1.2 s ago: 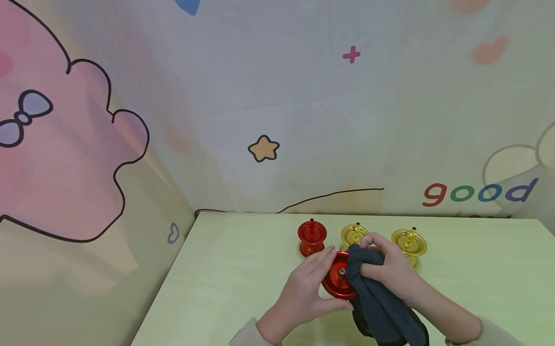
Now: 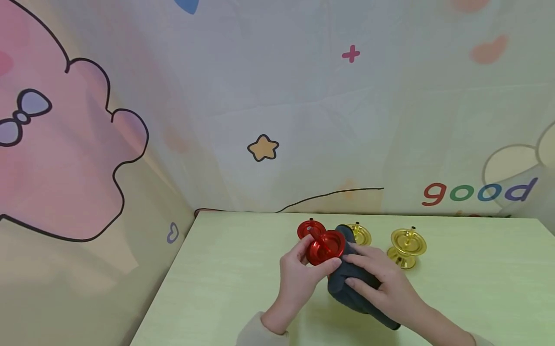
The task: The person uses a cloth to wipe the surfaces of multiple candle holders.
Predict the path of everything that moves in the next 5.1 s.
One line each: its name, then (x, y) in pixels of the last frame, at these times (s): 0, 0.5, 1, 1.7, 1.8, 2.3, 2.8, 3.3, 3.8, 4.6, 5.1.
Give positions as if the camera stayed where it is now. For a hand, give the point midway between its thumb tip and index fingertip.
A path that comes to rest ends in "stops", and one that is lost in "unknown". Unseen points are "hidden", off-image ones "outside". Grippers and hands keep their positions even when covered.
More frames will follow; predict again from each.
red candle holder: (328, 251) (330, 258) (340, 278) (339, 275) (342, 280) (340, 269) (338, 284) (336, 266) (334, 266) (313, 264) (283, 246)
dark gray cloth: (356, 284) (364, 296) (382, 309) (377, 307) (380, 311) (377, 304) (379, 311) (368, 302) (370, 306) (439, 293) (504, 285)
left hand: (326, 238) (329, 244) (335, 250) (333, 250) (334, 252) (328, 247) (333, 254) (324, 242) (333, 244) (311, 242) (283, 230)
right hand: (342, 263) (349, 262) (360, 264) (361, 265) (362, 268) (362, 262) (362, 267) (359, 259) (357, 265) (428, 256) (485, 241)

